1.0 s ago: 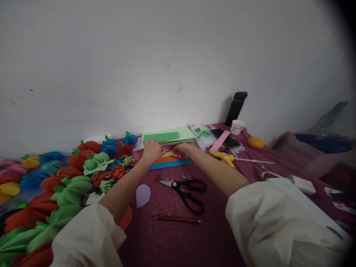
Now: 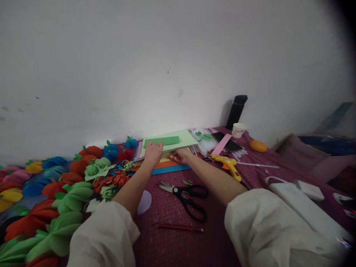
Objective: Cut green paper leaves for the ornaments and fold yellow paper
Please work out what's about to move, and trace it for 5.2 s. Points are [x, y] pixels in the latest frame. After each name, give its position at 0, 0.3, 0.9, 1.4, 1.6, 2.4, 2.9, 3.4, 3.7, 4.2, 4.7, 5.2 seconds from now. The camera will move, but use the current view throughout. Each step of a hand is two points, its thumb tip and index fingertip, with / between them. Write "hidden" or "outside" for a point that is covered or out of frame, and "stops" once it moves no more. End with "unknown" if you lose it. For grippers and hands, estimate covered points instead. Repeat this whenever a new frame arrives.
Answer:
yellow paper sheet: [166, 158] [167, 157] [185, 173] [180, 228] [183, 220] stops
left hand: [162, 151]/[162, 146] [160, 150]/[160, 153] [161, 150]/[158, 151] stops
right hand: [171, 148]/[170, 150] [171, 147]/[170, 148] [208, 181]/[206, 181] outside [207, 197]/[203, 199] [183, 155]/[183, 157] [181, 153]/[182, 153] [177, 155]/[178, 155] [176, 156]/[177, 157] [176, 154]/[178, 154] [177, 156]/[178, 156] [177, 157]/[178, 156]

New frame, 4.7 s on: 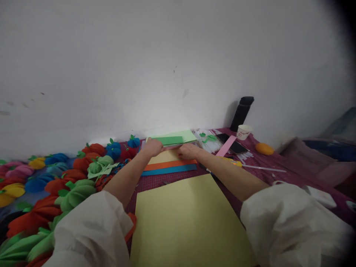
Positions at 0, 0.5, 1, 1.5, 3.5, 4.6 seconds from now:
yellow paper sheet: [168, 156] [168, 156] [172, 157] [170, 157] [209, 145] [191, 177]
stack of colored paper: [171, 139] [171, 139] [172, 140] [172, 140] [152, 157] [152, 157]
green paper strip: [167, 140] [168, 140] [166, 140] [166, 140] [153, 144] [153, 144]
left hand: [166, 149]/[159, 151] [166, 150]/[160, 151] [167, 155]/[166, 157] [161, 154]/[162, 157] unknown
right hand: [181, 156]/[182, 156] [181, 157]/[182, 157] [179, 155]/[181, 154] [177, 155]/[178, 152] [228, 126]/[220, 127] [209, 175]/[205, 168]

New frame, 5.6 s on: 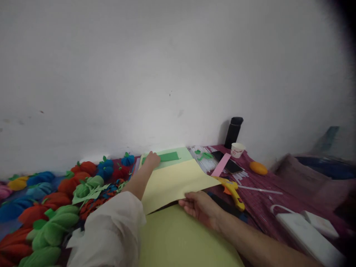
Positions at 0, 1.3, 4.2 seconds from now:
yellow paper sheet: [178, 239] [178, 239] [166, 266]
yellow paper sheet: [175, 184] [170, 190] [170, 190]
green paper strip: [165, 157] [159, 168] [159, 168]
left hand: [161, 163]/[161, 159] [104, 264]/[116, 231] outside

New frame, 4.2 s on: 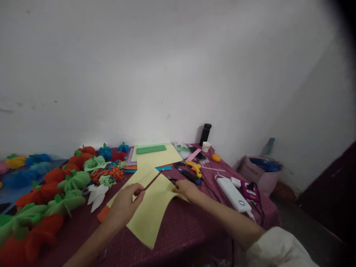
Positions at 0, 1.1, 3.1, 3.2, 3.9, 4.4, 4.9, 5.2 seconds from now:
yellow paper sheet: [151, 205] [162, 220] [201, 208] [200, 208] [201, 208] stops
orange paper cutout: [103, 214] [103, 214] [103, 214] [114, 209] [112, 211] [99, 221] stops
lilac paper cutout: hidden [133, 188] [133, 188] [133, 188] [133, 188] [134, 191] [131, 180] [130, 180]
left hand: [143, 192]/[144, 194] [143, 200]/[145, 193] unknown
right hand: [174, 190]/[176, 191] [218, 185]/[222, 191] [201, 180]/[198, 179] [201, 180]/[197, 178] [202, 184]/[198, 180] stops

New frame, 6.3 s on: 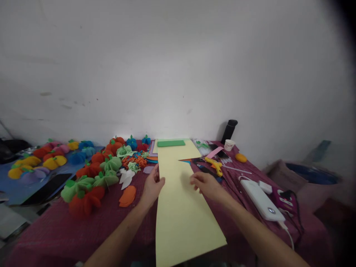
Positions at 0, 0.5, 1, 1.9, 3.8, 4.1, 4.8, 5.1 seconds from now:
yellow paper sheet: [182, 209] [188, 218] [189, 216] [190, 215] [193, 205] [193, 205] [197, 212] [181, 215]
yellow paper sheet: hidden hidden [172, 178] [167, 190] [168, 130] [169, 137] [169, 151] [169, 151]
left hand: [166, 177]/[162, 163] [170, 184]/[172, 170] [170, 179]/[171, 175] [168, 177]/[169, 177] [149, 122]/[151, 121] unknown
right hand: [192, 182]/[191, 182] [168, 171]/[170, 177] [173, 177]/[174, 182] [174, 176]/[177, 180] [163, 231]/[167, 227] [160, 231]/[165, 227] [169, 243]/[168, 239] [165, 253]/[157, 248]

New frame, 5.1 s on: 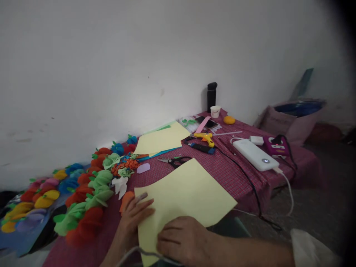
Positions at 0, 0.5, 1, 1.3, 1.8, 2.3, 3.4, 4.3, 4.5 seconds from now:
yellow paper sheet: [182, 202] [179, 204] [180, 203] [182, 205] [182, 201] [179, 198] [176, 189] [182, 185] [183, 186]
black-handled scissors: [175, 161] [175, 161] [175, 161] [175, 161] [175, 161] [173, 148] [168, 145] stops
left hand: [150, 226]/[156, 213] [152, 252]/[161, 234] unknown
right hand: [169, 251]/[160, 249] [199, 215]/[191, 212] [206, 205]/[198, 205] [200, 180]/[194, 182] [184, 158]/[181, 157] [180, 148]/[181, 148] [190, 176]/[193, 179] [192, 173]/[194, 175] [192, 166]/[197, 171]

